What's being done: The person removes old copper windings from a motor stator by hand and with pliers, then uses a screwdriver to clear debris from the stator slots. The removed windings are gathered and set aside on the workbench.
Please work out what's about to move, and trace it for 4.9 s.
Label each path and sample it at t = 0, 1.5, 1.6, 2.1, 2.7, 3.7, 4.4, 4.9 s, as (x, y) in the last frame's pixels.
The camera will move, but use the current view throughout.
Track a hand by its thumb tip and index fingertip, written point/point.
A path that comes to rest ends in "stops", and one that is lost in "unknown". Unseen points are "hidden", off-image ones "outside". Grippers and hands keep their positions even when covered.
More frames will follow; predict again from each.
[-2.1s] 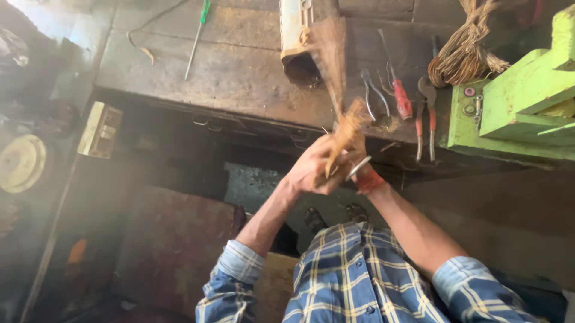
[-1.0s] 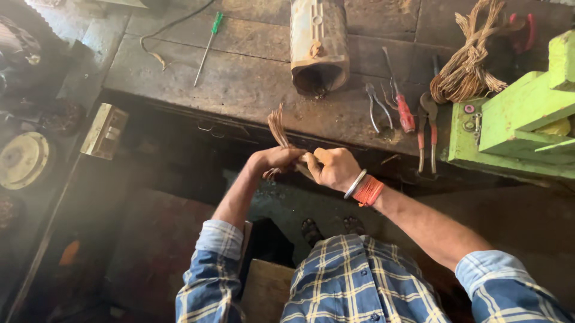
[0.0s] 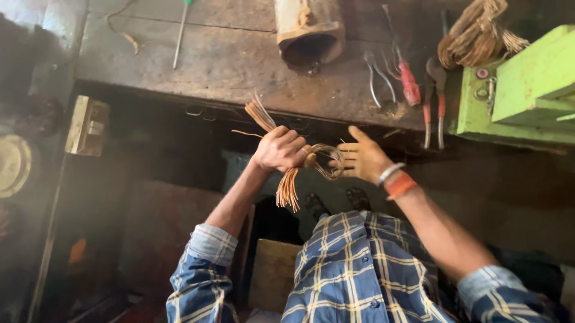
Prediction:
small bunch of copper wire strands: (292, 153) (307, 149) (308, 148) (314, 152) (319, 139) (318, 157) (480, 271) hidden
left hand: (310, 154)/(303, 149) (314, 141)/(304, 150) (313, 139)/(304, 145) (318, 140)/(306, 147) (304, 116)/(311, 127) (306, 139)/(294, 155) (286, 216)/(279, 221) (308, 207)/(301, 211)
right hand: (355, 124)/(339, 144) (327, 167)/(341, 151) (328, 156)/(343, 146) (337, 175)/(337, 154) (338, 148)/(345, 139) (347, 159)/(357, 146) (462, 292)/(472, 295) (569, 275)/(570, 276)

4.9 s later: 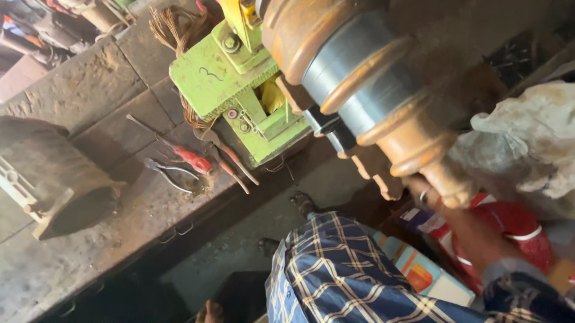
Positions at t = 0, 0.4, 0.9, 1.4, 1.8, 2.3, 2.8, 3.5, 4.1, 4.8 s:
left hand: (221, 275)/(223, 280) (241, 292)/(245, 295) (272, 318)/(280, 317) outside/(217, 322) outside (220, 317)/(230, 316) (201, 295)/(207, 292) (252, 320)/(264, 322) (189, 285)/(194, 285) outside
right hand: (410, 144)/(414, 141) (389, 83)/(389, 82) (250, 189)/(248, 185) (90, 194)/(74, 192) (94, 184)/(94, 184) (150, 203)/(146, 202) (103, 219)/(98, 217) (124, 215)/(119, 215) (357, 155)/(358, 150) (187, 202)/(186, 198)

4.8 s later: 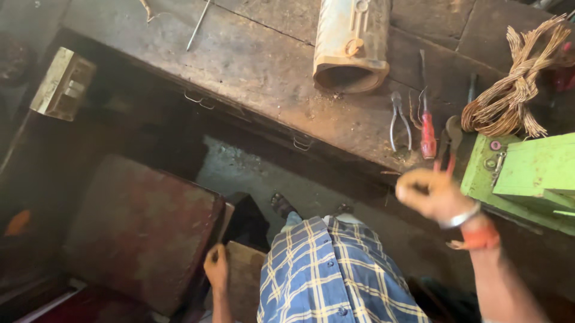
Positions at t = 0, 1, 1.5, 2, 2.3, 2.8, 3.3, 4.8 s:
rusty motor stator housing: (352, 45) (355, 3) (360, 6) (353, 5) (340, 6) (331, 44) (333, 62) (354, 36)
left hand: (221, 239)/(223, 239) (380, 53)/(344, 9) (356, 54)/outside (353, 53)/(336, 1) (327, 67)/(313, 32) (327, 118)/(297, 91) (323, 144)/(287, 122) (358, 64)/(326, 58)
right hand: (407, 194)/(405, 189) outside outside outside outside (313, 41)/(349, 35) (307, 114)/(329, 105) outside

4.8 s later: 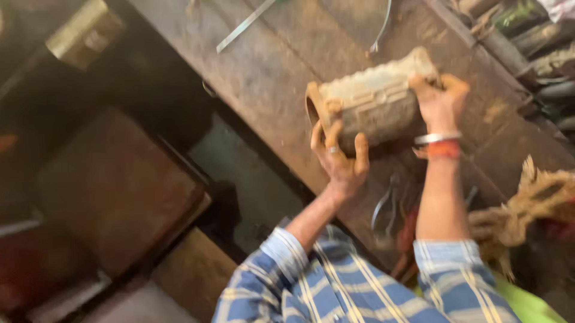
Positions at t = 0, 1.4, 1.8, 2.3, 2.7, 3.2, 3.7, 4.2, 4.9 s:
rusty motor stator housing: (373, 103) (339, 52) (331, 78) (333, 117) (353, 120) (335, 91) stops
left hand: (368, 137)/(341, 122) (369, 14)/outside (345, 113)/(341, 87) (330, 160)/(320, 137) (337, 157)/(337, 146) (352, 121)/(347, 118) (338, 105)/(333, 102) (363, 52)/(366, 29) outside
right hand: (419, 77)/(433, 90) (311, 87)/(361, 49) (291, 172)/(328, 136) (323, 198)/(336, 180) (380, 190)/(382, 188) (388, 173)/(390, 170) (376, 170)/(379, 169) (374, 173)/(378, 173) (377, 167)/(382, 164)

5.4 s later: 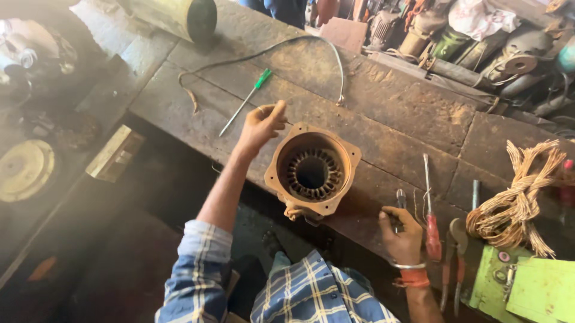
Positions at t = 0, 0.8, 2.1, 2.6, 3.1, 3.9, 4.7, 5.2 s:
green-handled screwdriver: (247, 100) (247, 100) (247, 100) (247, 100) (247, 100) (247, 100) (287, 119) (317, 99)
left hand: (282, 106)/(282, 108) (290, 118)/(291, 125) outside outside outside (258, 158)/(253, 158) (265, 149)/(263, 149) (293, 164)/(294, 165)

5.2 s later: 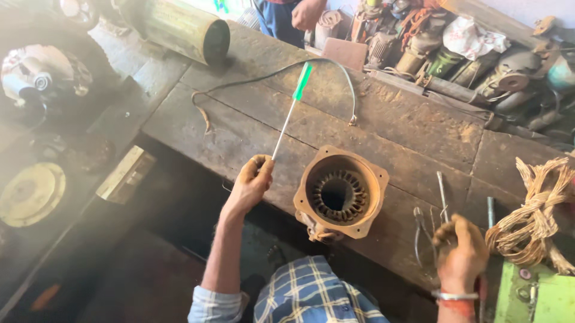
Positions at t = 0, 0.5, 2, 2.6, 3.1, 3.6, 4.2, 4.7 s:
green-handled screwdriver: (292, 109) (415, 144) (386, 131) (367, 139) (388, 135) (378, 134) (374, 140) (373, 134)
left hand: (269, 165)/(270, 166) (342, 188)/(340, 177) (341, 175)/(348, 166) (339, 177)/(354, 149) (343, 174)/(351, 161) (339, 175)/(347, 165) (335, 178)/(344, 170) (341, 178)/(344, 163)
right hand: (461, 221)/(454, 217) (397, 156)/(395, 136) (362, 143)/(365, 141) (342, 149)/(346, 153) (369, 136)/(373, 138) (352, 142)/(361, 143) (349, 148)/(353, 145) (348, 140)/(353, 143)

